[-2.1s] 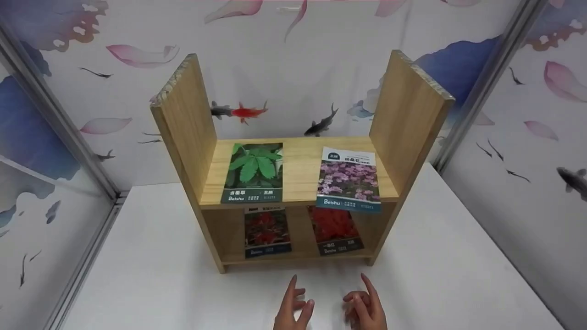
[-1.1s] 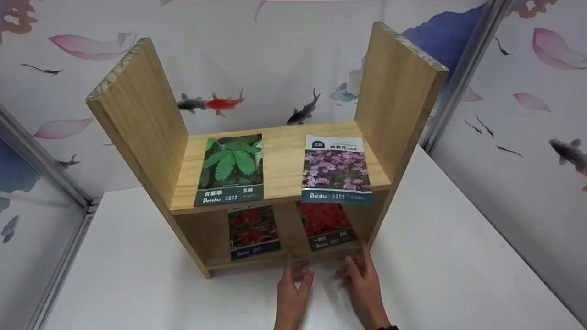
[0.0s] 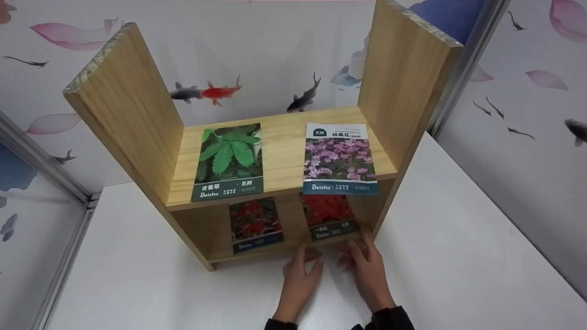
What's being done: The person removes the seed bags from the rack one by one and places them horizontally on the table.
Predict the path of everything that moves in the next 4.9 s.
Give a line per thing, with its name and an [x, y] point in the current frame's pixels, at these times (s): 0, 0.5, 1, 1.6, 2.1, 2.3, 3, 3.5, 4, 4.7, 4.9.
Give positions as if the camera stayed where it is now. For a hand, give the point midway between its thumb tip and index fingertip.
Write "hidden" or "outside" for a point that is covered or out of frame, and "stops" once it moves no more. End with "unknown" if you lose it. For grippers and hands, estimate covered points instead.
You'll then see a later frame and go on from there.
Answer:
red flower seed packet with dark green band: [329, 215] [329, 215] [326, 220] [322, 223] [320, 224] [320, 224] [322, 227] [322, 229] [323, 229] stops
left hand: [320, 247] [319, 247] [315, 255] [310, 254] [302, 256] [301, 257] [299, 258] [302, 259] [309, 260] stops
right hand: [357, 230] [357, 233] [358, 239] [357, 241] [357, 245] [357, 246] [357, 246] [357, 239] [359, 231] stops

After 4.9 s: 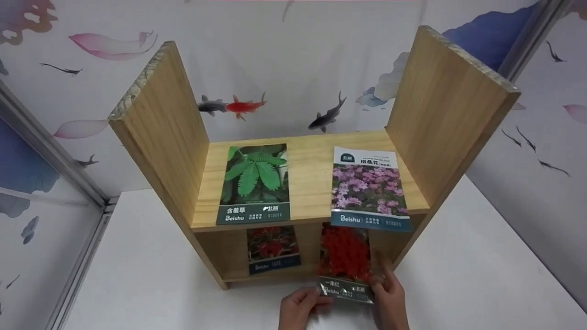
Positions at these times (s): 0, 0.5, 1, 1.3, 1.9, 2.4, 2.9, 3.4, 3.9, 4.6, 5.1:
red flower seed packet with dark green band: [346, 260] [350, 260] [346, 273] [345, 285] [343, 304] [336, 312] [324, 318] [312, 328] [295, 327] outside outside
left hand: [326, 287] [333, 293] [321, 311] [323, 326] [321, 301] [314, 305] [305, 305] [291, 312] [276, 309] [263, 313] [246, 319]
right hand: [375, 260] [384, 257] [375, 268] [374, 270] [372, 292] [365, 295] [353, 302] [339, 308] [323, 310] [310, 315] [294, 316]

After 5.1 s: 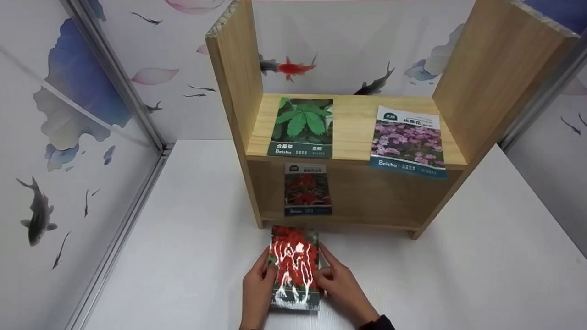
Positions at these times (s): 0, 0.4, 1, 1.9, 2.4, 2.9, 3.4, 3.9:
red flower seed packet with dark green band: [294, 267] [282, 267] [265, 267] [240, 264] stops
left hand: [277, 254] [266, 255] [249, 258] [223, 256] stops
right hand: [320, 258] [309, 257] [291, 257] [260, 258] [259, 258] [261, 255] [266, 255] [284, 251]

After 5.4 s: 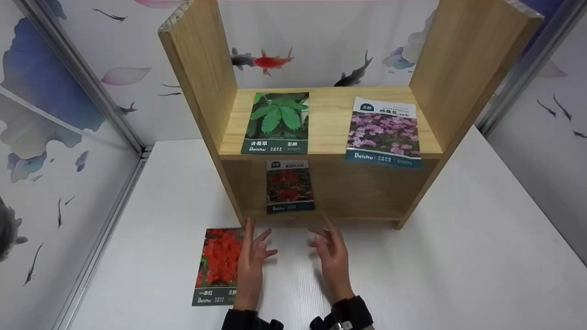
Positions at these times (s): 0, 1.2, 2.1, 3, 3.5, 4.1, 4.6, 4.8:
red balsam seed packet with white top and blue band: [290, 186] [290, 186] [290, 186] [292, 193] [293, 201] [299, 210] [309, 218] [316, 225]
left hand: [263, 229] [263, 207] [265, 196] [267, 205] [271, 208] [282, 215] [290, 223] [297, 228]
right hand: [324, 228] [335, 207] [323, 198] [323, 204] [330, 210] [333, 208] [341, 214] [345, 217]

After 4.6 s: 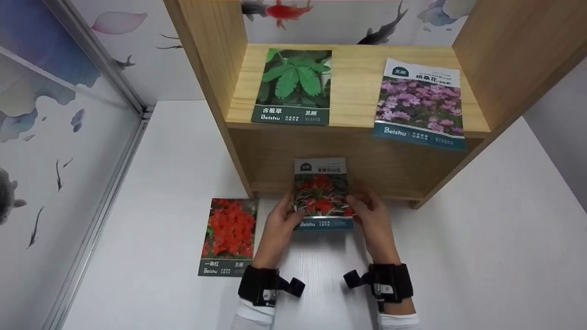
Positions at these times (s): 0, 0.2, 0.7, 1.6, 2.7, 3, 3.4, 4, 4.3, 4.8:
red balsam seed packet with white top and blue band: [322, 193] [330, 202] [330, 218] [313, 239] [296, 246] [292, 248] [289, 246] [285, 246] [284, 248] [278, 250]
left hand: [301, 198] [308, 204] [308, 216] [292, 230] [278, 236] [272, 237] [271, 235] [266, 236] stops
right hand: [357, 191] [360, 195] [361, 206] [341, 220] [322, 230] [319, 232] [317, 230] [316, 231] [314, 231] [310, 231]

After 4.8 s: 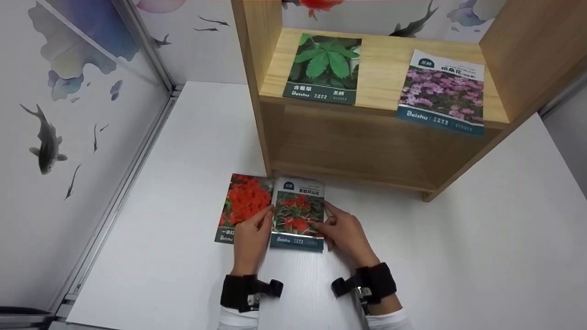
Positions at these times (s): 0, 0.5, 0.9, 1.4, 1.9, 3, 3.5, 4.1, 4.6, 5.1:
red balsam seed packet with white top and blue band: [298, 213] [297, 213] [299, 214] [314, 223] stops
left hand: [277, 210] [279, 212] [277, 211] [270, 206] [285, 205] [381, 161] [401, 115] [419, 81] stops
right hand: [323, 213] [323, 213] [323, 213] [338, 218] [379, 215] [505, 162] [504, 126] [497, 98] [484, 90] [476, 95]

